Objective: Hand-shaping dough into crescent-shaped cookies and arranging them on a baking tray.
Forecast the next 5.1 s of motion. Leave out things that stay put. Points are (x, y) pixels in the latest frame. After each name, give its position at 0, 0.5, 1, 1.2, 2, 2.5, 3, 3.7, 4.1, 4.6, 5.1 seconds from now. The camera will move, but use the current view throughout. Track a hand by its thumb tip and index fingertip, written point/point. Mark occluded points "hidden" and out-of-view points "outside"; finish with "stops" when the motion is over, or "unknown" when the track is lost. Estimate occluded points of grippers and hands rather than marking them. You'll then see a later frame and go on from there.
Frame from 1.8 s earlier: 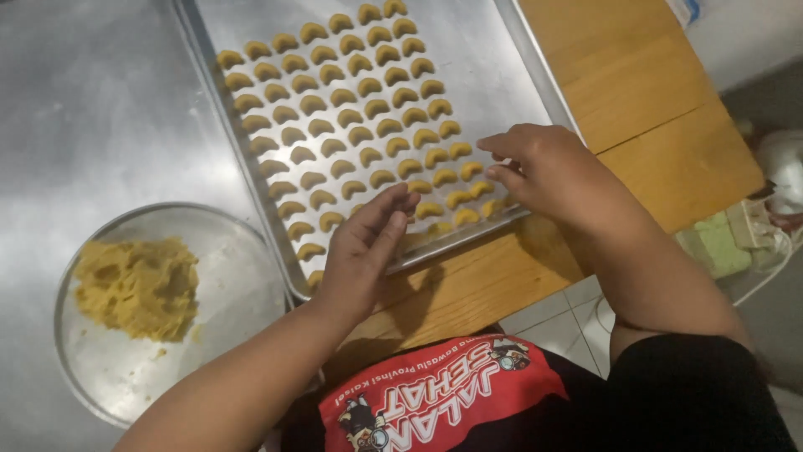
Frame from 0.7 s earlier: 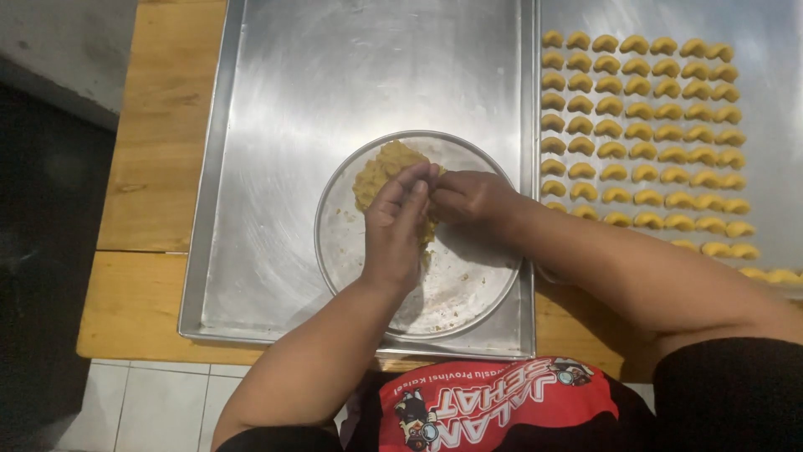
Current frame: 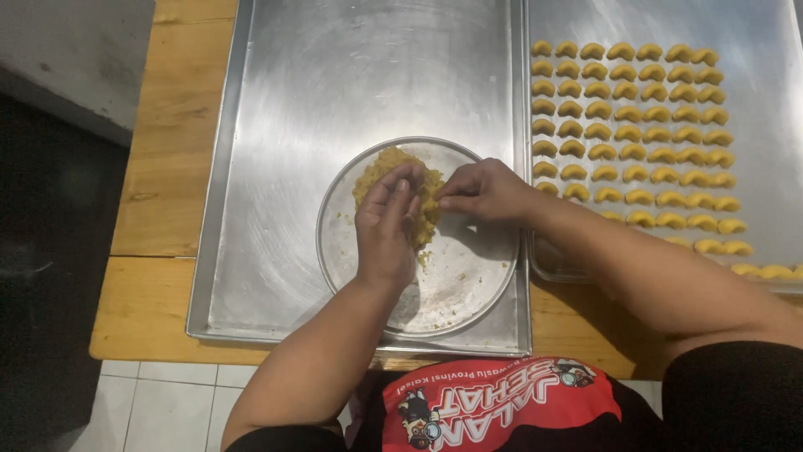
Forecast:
small piece of yellow dough: hidden hidden (428, 237) (427, 237) (382, 221) (392, 225) (462, 250) hidden hidden (530, 245) hidden
left hand: (405, 181)/(413, 163) (399, 182)/(407, 165) (415, 185)/(458, 175) (407, 186)/(465, 184) (347, 178)/(383, 155) (336, 185)/(399, 150) (412, 188)/(501, 172) (490, 227)/(551, 157) (481, 172)/(569, 173) (466, 174)/(552, 201) (451, 171)/(548, 160)
right hand: (438, 203)/(436, 197) (435, 204)/(434, 204) (431, 243)/(426, 225) (443, 252)/(434, 244) (431, 216)/(428, 201) (440, 210)/(440, 202) (465, 240)/(484, 217) (483, 337)/(486, 218) (476, 341)/(485, 225) (599, 210)/(556, 128) (493, 318)/(500, 210)

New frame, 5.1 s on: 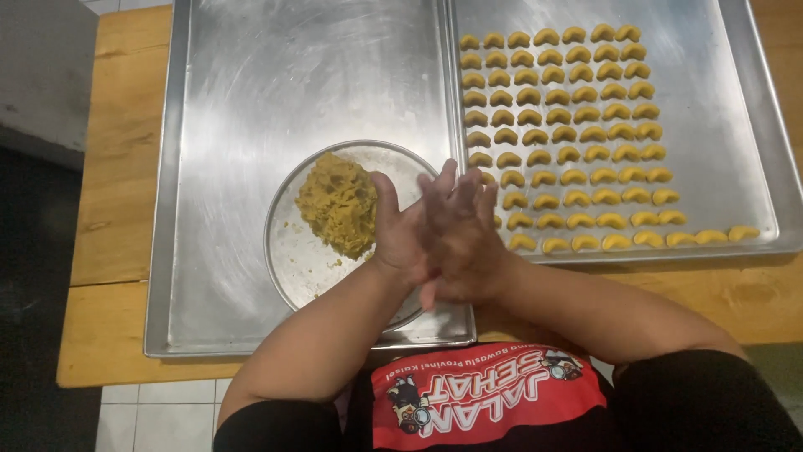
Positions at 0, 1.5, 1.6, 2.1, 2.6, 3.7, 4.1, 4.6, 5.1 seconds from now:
left hand: (363, 176)/(460, 156) (376, 185)/(483, 165) (393, 173)/(493, 168) (385, 178)/(494, 176) (377, 173)/(455, 167) (368, 192)/(480, 167) (361, 181)/(479, 145) (372, 193)/(471, 153) (372, 199)/(480, 161)
right hand: (416, 315)/(407, 210) (443, 243)/(479, 130) (420, 267)/(455, 144) (410, 263)/(433, 155) (410, 308)/(419, 191) (453, 229)/(485, 119) (446, 251)/(467, 141) (450, 244)/(475, 134) (455, 239)/(482, 125)

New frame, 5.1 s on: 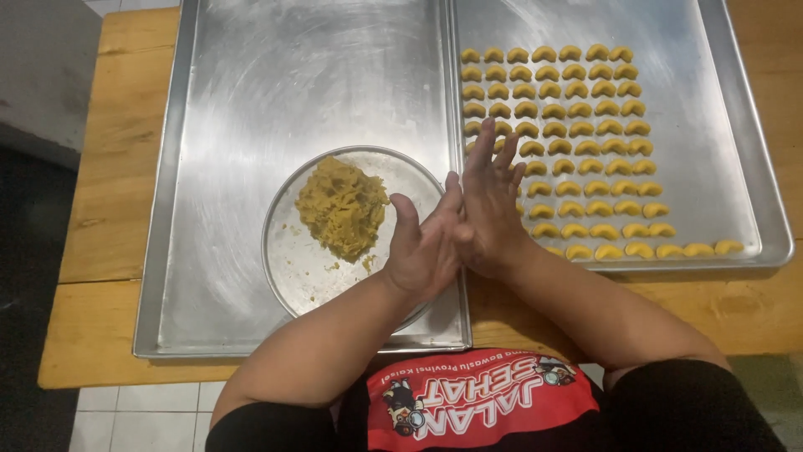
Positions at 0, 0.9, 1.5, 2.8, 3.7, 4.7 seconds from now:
small piece of yellow dough: hidden hidden (457, 234) hidden (482, 252) (626, 257)
left hand: (378, 200)/(484, 167) (400, 211)/(485, 149) (396, 203)/(491, 173) (397, 186)/(487, 177) (417, 205)/(494, 182) (603, 217)/(608, 195)
right hand: (458, 242)/(486, 132) (446, 273)/(472, 157) (463, 223)/(504, 124) (431, 232)/(459, 156) (477, 264)/(479, 241) (636, 265)/(642, 243)

